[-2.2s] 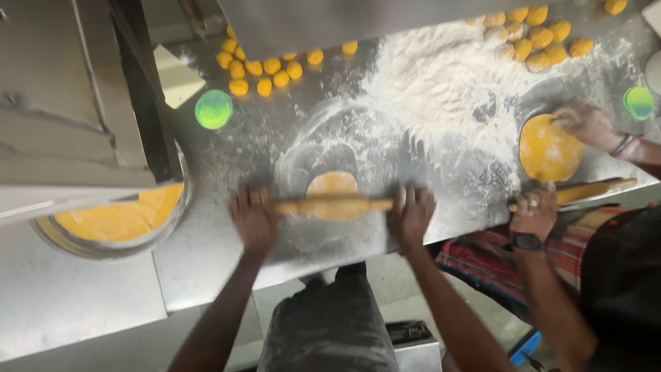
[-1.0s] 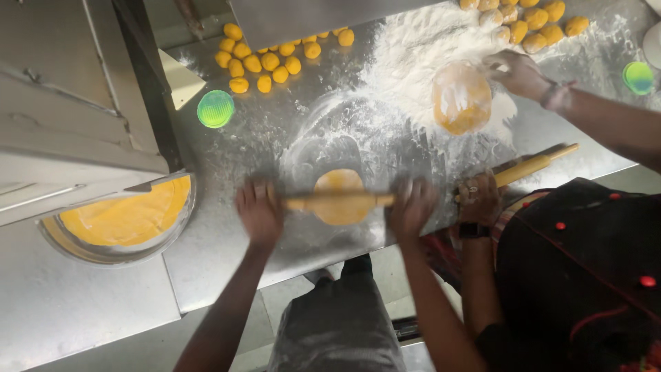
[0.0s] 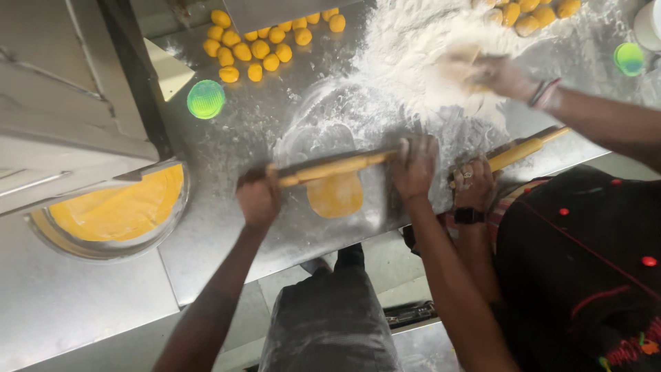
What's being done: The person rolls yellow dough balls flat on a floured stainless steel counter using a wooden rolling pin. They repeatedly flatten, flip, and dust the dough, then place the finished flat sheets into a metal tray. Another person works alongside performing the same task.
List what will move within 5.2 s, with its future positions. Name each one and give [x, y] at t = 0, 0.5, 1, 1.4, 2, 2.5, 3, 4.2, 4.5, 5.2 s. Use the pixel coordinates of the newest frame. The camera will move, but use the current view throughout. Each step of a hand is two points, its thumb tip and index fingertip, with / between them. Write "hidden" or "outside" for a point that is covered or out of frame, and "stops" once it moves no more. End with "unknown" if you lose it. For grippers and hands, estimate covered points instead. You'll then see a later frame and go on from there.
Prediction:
wooden rolling pin: [330, 168] [264, 179] [271, 192] [319, 201] [332, 200] [322, 169] [320, 206] [328, 195] [322, 152] [331, 199]
yellow dough disc: [335, 189] [348, 170] [319, 163] [321, 177] stops
left hand: [271, 173]/[268, 182] [214, 225]/[233, 234] [219, 229]/[232, 235] [259, 213]/[262, 225] [269, 182]/[262, 177] [262, 166]/[256, 158] [253, 218]/[255, 225] [272, 211]/[268, 216] [260, 164]/[257, 160] [269, 195]/[262, 191]
right hand: [397, 152]/[403, 145] [324, 164]/[348, 139] [322, 168]/[336, 137] [376, 160]/[378, 151] [387, 161]/[388, 151] [385, 147]/[388, 142] [380, 177]/[377, 175] [380, 173]/[380, 166] [382, 138]/[383, 131] [388, 169]/[388, 161]

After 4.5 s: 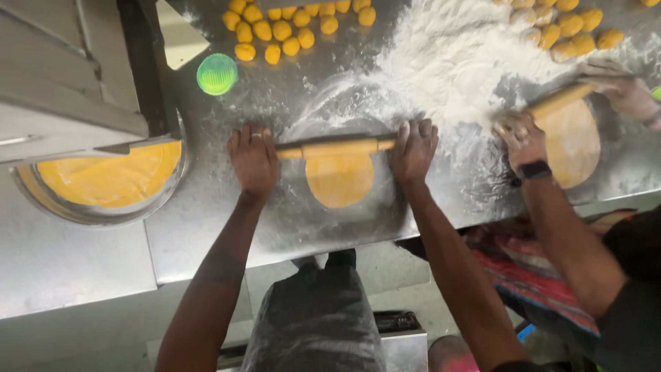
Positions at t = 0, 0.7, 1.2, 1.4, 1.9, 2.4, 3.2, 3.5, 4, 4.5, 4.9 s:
wooden rolling pin: [339, 149] [340, 199] [341, 182] [341, 160] [270, 157] [282, 159] [280, 147] [328, 160] [335, 151] [336, 180] [338, 166]
yellow dough disc: [339, 176] [339, 176] [339, 176] [339, 176] [367, 139] [338, 174] [338, 164] [336, 175] stops
left hand: [273, 152]/[270, 147] [276, 185]/[270, 180] [280, 171]/[275, 169] [274, 159]/[274, 163] [221, 199]/[237, 209] [221, 194]/[238, 205] [224, 187]/[241, 200] [265, 160]/[263, 168] [268, 143]/[267, 144] [269, 159]/[266, 159] [274, 144]/[268, 142]
right hand: [404, 144]/[405, 138] [404, 177]/[405, 169] [408, 167]/[405, 162] [407, 142]/[418, 131] [352, 142]/[374, 115] [342, 179]/[357, 145] [313, 191]/[321, 157] [390, 138]/[396, 125] [401, 150]/[407, 143] [405, 170]/[409, 163] [405, 159]/[414, 149]

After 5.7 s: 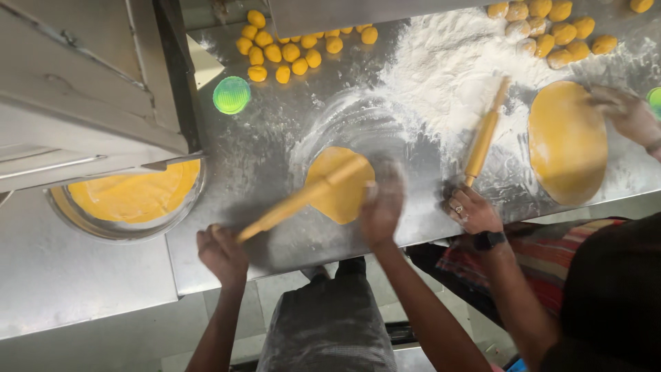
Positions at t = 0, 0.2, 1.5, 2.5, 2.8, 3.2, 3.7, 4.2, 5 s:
wooden rolling pin: [296, 203] [256, 192] [345, 161] [340, 201] [340, 170] [315, 195] [278, 180] [333, 172] [340, 182]
left hand: [220, 224]/[231, 230] [201, 239]/[217, 248] [286, 156]/[282, 155] [282, 182]/[277, 180] [280, 162]/[277, 167] [246, 206]/[253, 215] [217, 214]/[232, 223] [275, 171]/[274, 179] [282, 157]/[279, 162]
right hand: [368, 186]/[382, 168] [328, 186]/[332, 152] [406, 168]/[411, 154] [407, 184]/[414, 179] [404, 174]/[410, 170] [389, 191]/[398, 177] [324, 190]/[322, 158] [396, 153]/[399, 149] [408, 178]/[413, 175]

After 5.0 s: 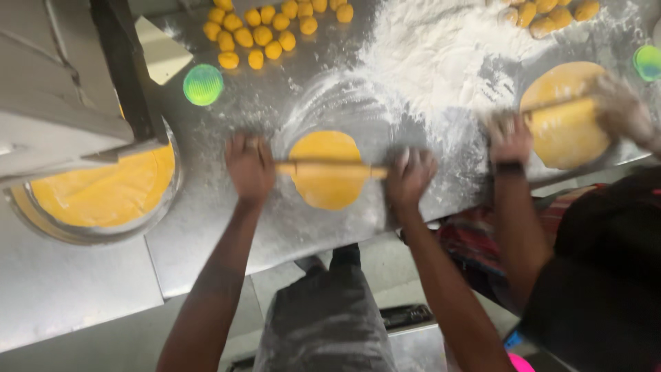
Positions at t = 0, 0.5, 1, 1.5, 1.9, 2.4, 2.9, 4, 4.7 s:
wooden rolling pin: [328, 170] [284, 187] [244, 185] [326, 165] [333, 190] [327, 174] [329, 189] [329, 132] [330, 189]
left hand: [264, 148]/[262, 154] [213, 211]/[223, 216] [199, 234]/[218, 238] [261, 173]/[262, 177] [267, 183]/[262, 183] [262, 177]/[258, 177] [266, 168]/[259, 167] [255, 122]/[253, 124] [264, 174]/[260, 172]
right hand: [400, 162]/[405, 158] [375, 173]/[389, 157] [322, 163]/[319, 128] [385, 130]/[389, 125] [394, 165]/[393, 162] [392, 167]/[395, 163] [390, 163]/[397, 154] [402, 126]/[409, 122] [396, 179]/[400, 174]

